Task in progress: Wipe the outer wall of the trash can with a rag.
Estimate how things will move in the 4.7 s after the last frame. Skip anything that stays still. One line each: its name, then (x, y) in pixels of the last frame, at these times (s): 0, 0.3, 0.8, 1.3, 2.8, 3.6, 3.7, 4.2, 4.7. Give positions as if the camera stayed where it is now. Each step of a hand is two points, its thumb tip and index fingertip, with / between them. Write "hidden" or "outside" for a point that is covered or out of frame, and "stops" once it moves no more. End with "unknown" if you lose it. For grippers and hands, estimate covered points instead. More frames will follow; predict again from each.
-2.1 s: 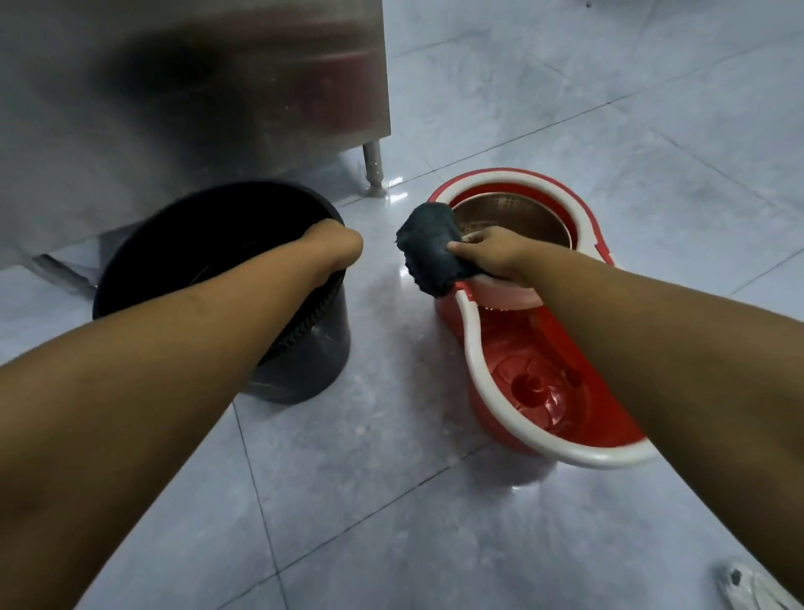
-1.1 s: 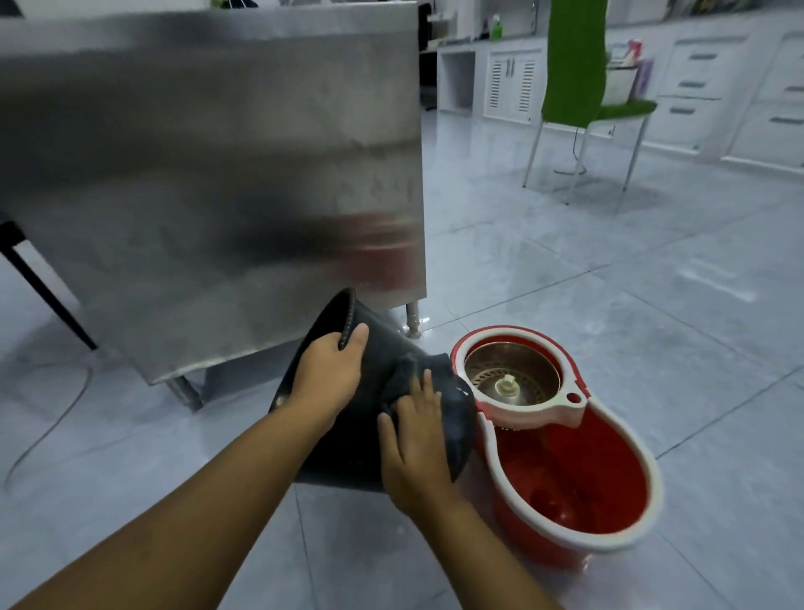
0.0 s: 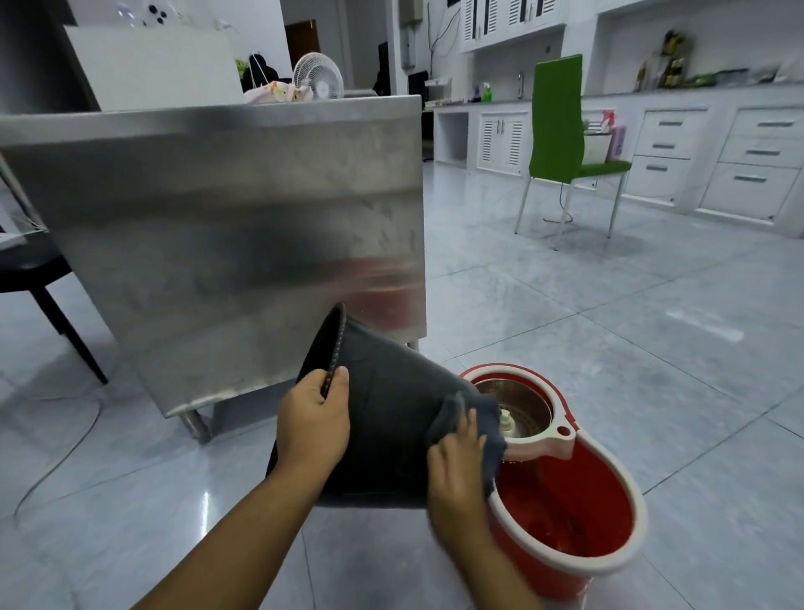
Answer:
black trash can: (379, 415) (392, 431) (389, 415) (378, 410) (408, 427) (418, 434) (412, 416) (429, 437) (413, 428)
dark gray rag: (471, 430) (454, 393) (431, 409) (472, 448) (509, 479) (494, 382) (514, 404) (492, 366) (479, 376)
left hand: (342, 363)/(341, 404) (365, 371)/(365, 409) (361, 370)/(365, 403) (350, 366)/(347, 406) (396, 330)/(404, 341) (391, 358)/(399, 399) (387, 353)/(394, 395) (396, 357)/(410, 394) (412, 361)/(415, 403)
right hand: (421, 454)/(408, 451) (413, 380)/(405, 376) (373, 421)/(364, 389) (423, 472)/(419, 451) (509, 469)/(495, 474) (478, 389)/(466, 381) (484, 411)/(477, 406) (471, 365)/(466, 382) (439, 375)/(432, 353)

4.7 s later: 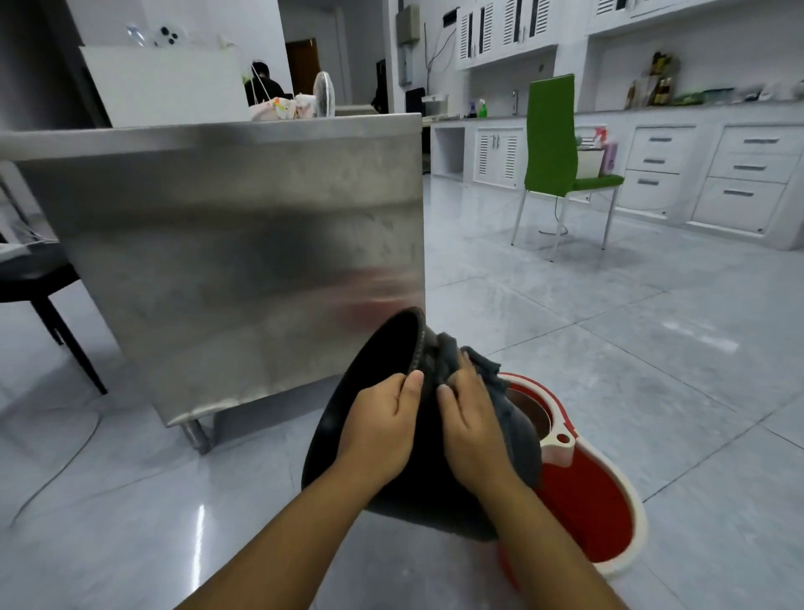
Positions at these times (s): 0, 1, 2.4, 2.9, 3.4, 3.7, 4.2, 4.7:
black trash can: (418, 434) (417, 430) (436, 431) (431, 443) (441, 450) (432, 451) (427, 442) (422, 428)
dark gray rag: (481, 384) (522, 421) (550, 480) (495, 393) (498, 408) (525, 425) (505, 412) (483, 427)
left hand: (417, 369)/(420, 409) (416, 369)/(405, 416) (376, 343)/(376, 380) (396, 372)/(392, 415) (425, 388)/(416, 428) (400, 374)/(390, 418) (383, 359)/(379, 406) (399, 364)/(394, 409)
right hand: (443, 383)/(435, 362) (511, 433)/(501, 447) (506, 463)/(494, 479) (470, 393)/(463, 407) (448, 401)/(440, 407) (513, 443)/(503, 455) (465, 396)/(456, 411) (428, 420)/(416, 427)

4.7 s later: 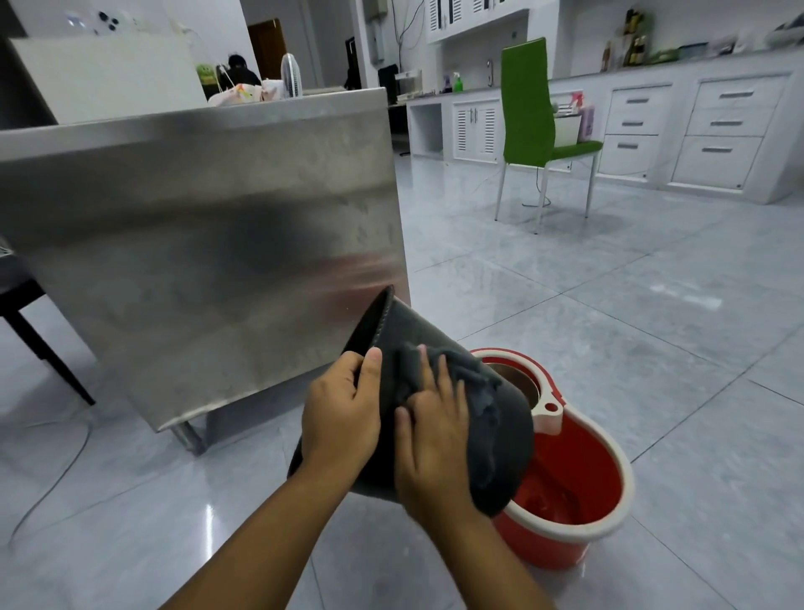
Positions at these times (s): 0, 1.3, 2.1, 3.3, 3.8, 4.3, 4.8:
black trash can: (400, 409) (393, 414) (408, 436) (409, 443) (428, 430) (383, 422) (414, 424)
dark gray rag: (462, 402) (494, 473) (473, 380) (478, 378) (523, 475) (483, 467) (439, 454)
left hand: (372, 347)/(370, 392) (396, 317)/(389, 346) (377, 378)/(384, 414) (394, 398)/(391, 434) (382, 387)/(393, 397) (349, 339)/(364, 347) (381, 364)/(378, 413)
right hand: (407, 400)/(395, 408) (505, 450)/(492, 459) (447, 377)/(442, 392) (457, 376)/(453, 394) (534, 440)/(513, 442) (491, 455)/(478, 467) (374, 477)/(366, 467)

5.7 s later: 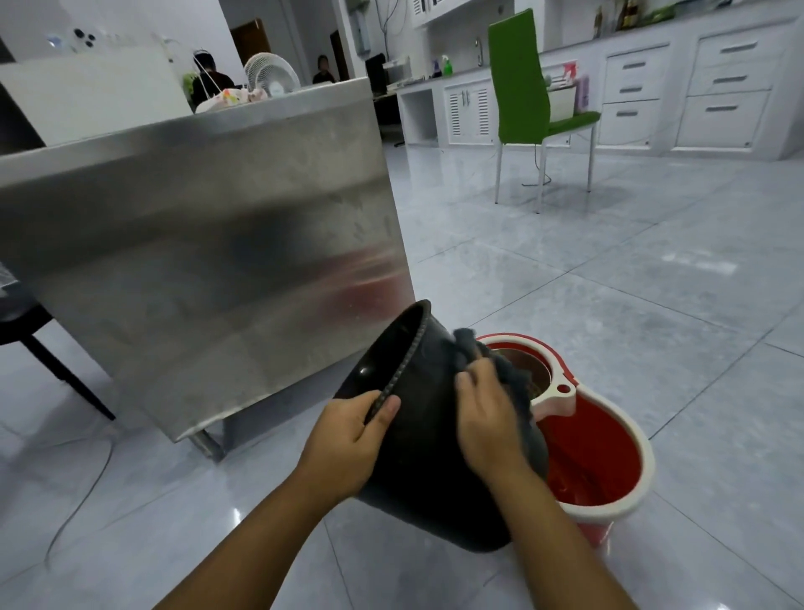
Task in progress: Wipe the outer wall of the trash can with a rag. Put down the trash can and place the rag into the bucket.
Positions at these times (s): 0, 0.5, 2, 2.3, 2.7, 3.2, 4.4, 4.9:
black trash can: (427, 428) (425, 424) (409, 424) (401, 462) (391, 441) (392, 438) (364, 462) (365, 469)
dark gray rag: (492, 374) (460, 419) (488, 454) (480, 422) (475, 466) (502, 441) (484, 470) (487, 468)
left hand: (395, 394)/(393, 431) (385, 381)/(392, 415) (365, 362)/(369, 390) (382, 394)/(376, 424) (378, 386)/(371, 417) (379, 388)/(368, 420) (402, 448)/(391, 455) (409, 468)/(400, 474)
right hand: (462, 370)/(455, 375) (399, 432)/(391, 428) (424, 470)/(418, 470) (445, 410)/(440, 418) (411, 461)/(424, 432) (486, 453)/(483, 463) (509, 446)/(496, 444) (512, 444)/(499, 442)

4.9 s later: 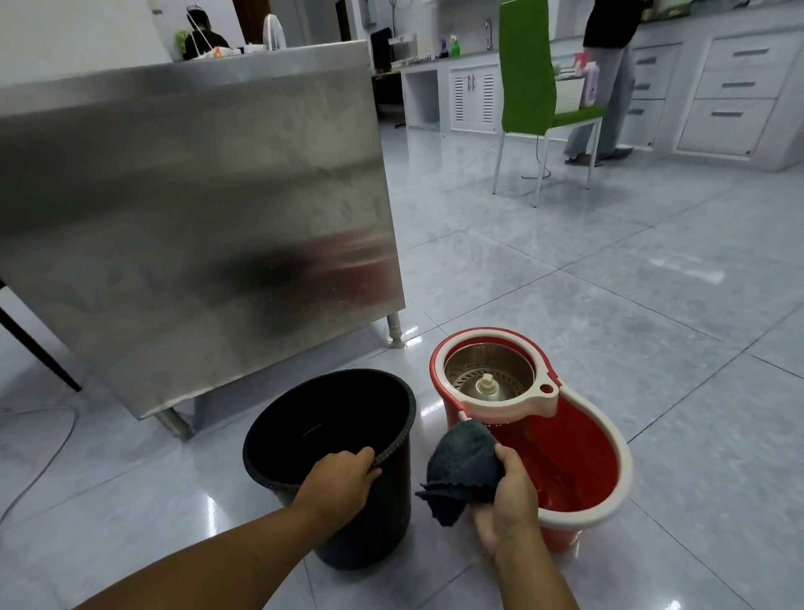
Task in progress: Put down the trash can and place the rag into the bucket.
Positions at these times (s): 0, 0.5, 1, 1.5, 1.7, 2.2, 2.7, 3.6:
dark gray rag: (461, 469) (459, 467) (459, 505) (442, 464) (456, 434) (456, 369) (457, 364) (457, 385)
left hand: (380, 463)/(371, 469) (402, 519)/(379, 505) (456, 500)/(474, 448) (448, 405)/(442, 401) (447, 412)/(438, 400) (414, 343)/(410, 331) (446, 337)/(456, 326) (432, 401)/(429, 376)
right hand: (489, 446)/(476, 443) (481, 441)/(468, 443) (452, 454)/(457, 463) (453, 445)/(447, 422) (467, 406)/(461, 396) (478, 346)/(485, 338) (471, 349)/(457, 352) (472, 371)/(467, 360)

